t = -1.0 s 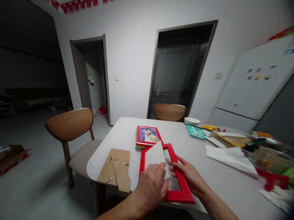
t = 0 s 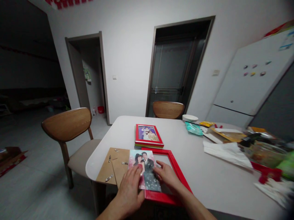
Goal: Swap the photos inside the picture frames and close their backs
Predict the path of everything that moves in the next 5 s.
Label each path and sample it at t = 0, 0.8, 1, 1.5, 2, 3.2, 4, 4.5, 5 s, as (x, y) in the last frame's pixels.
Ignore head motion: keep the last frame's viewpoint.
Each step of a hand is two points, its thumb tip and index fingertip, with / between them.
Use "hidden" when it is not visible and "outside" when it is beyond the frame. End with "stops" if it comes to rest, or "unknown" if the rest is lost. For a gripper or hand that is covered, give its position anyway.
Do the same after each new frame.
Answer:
brown backing board with stand: (114, 166) (114, 166) (114, 166) (114, 166) (114, 166) (162, 171) (164, 170) (159, 171) (159, 171)
photo of couple with red dress: (144, 170) (163, 170) (167, 172) (163, 170) (165, 164) (165, 164) hidden hidden hidden
left hand: (140, 191)/(143, 169) (143, 167)/(140, 155) (155, 190)/(154, 170) (156, 204)/(158, 180) (160, 204)/(159, 182) unknown
right hand: (153, 167)/(151, 161) (171, 163)/(166, 154) (175, 163)/(167, 157) (171, 160)/(168, 156) (168, 162)/(168, 155) (172, 187)/(166, 172) (179, 191)/(171, 180) (170, 185)/(165, 179) (170, 167)/(167, 168)

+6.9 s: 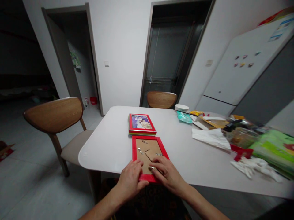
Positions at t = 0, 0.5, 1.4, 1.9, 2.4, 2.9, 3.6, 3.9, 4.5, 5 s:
red picture frame: (151, 157) (151, 157) (151, 157) (151, 157) (151, 157) (151, 157) (156, 159) (170, 158) (172, 154) (178, 144)
brown backing board with stand: (150, 156) (150, 156) (150, 156) (150, 156) (150, 156) (150, 156) (155, 158) (169, 158) hidden hidden
photo of couple with red dress: hidden hidden hidden hidden hidden hidden hidden hidden (172, 153) (178, 143)
left hand: (147, 184)/(145, 169) (148, 186)/(146, 170) (147, 186)/(146, 171) (149, 180)/(148, 170) (150, 180)/(148, 171) (150, 180)/(147, 174) (149, 182)/(153, 173) (162, 185)/(163, 179) (158, 162)/(152, 149) (168, 155)/(164, 145)
right hand: (152, 168)/(148, 166) (143, 153)/(140, 153) (147, 144)/(144, 143) (148, 141)/(148, 143) (148, 142)/(147, 143) (147, 141)/(148, 141) (171, 142)/(168, 144) (179, 163)/(167, 159) (186, 152)/(187, 144) (190, 140)/(189, 133)

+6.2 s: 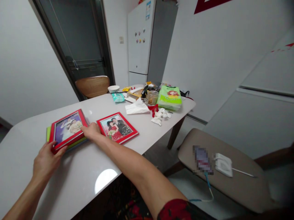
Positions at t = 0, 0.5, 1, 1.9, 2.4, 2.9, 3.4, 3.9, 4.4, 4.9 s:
red picture frame: (69, 128) (53, 158) (73, 194) (80, 186) (77, 188) (77, 188) (77, 188) (77, 188) (77, 188) (89, 177)
purple wedding photo with beige paper back: (69, 128) hidden hidden hidden hidden hidden hidden hidden (74, 180) (84, 180)
brown backing board with stand: hidden hidden (71, 193) (81, 183) (78, 185) (78, 185) (78, 185) (78, 185) (43, 199) outside
left hand: (68, 144)/(61, 141) (26, 164)/(30, 145) (45, 214)/(37, 190) (57, 210)/(53, 187) (57, 209)/(53, 187) (56, 210)/(53, 186) (56, 210)/(52, 187) (56, 208)/(50, 188) outside outside
right hand: (79, 128)/(87, 127) (63, 194)/(42, 173) outside (92, 163)/(92, 162) (68, 177)/(73, 177) (71, 163)/(72, 160) (81, 207)/(79, 211) (84, 187)/(80, 177) (66, 186)/(66, 174) (101, 166)/(99, 152)

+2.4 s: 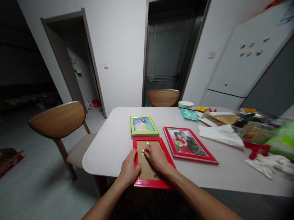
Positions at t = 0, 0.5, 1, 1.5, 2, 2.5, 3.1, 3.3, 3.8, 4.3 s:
purple wedding photo with beige paper back: hidden hidden hidden hidden (159, 155) (155, 161) (150, 154) (133, 153) (132, 161) (132, 161)
brown backing board with stand: (152, 161) (152, 161) (152, 161) (152, 161) (136, 152) (115, 159) (112, 158) stops
left hand: (138, 164)/(137, 150) (138, 164)/(138, 149) (138, 164)/(138, 149) (140, 163)/(138, 149) (123, 150)/(123, 153) (106, 156)/(103, 151) (163, 173)/(165, 158) (133, 162)/(132, 146) (120, 174)/(118, 160) (127, 183)/(127, 164)
right hand: (146, 150)/(146, 153) (148, 143)/(146, 142) (156, 175)/(153, 176) (158, 165)/(154, 156) (155, 154)/(153, 147) (172, 161)/(170, 149) (164, 155)/(167, 144) (168, 159)/(170, 149) (167, 160)/(167, 154) (146, 160)/(145, 152)

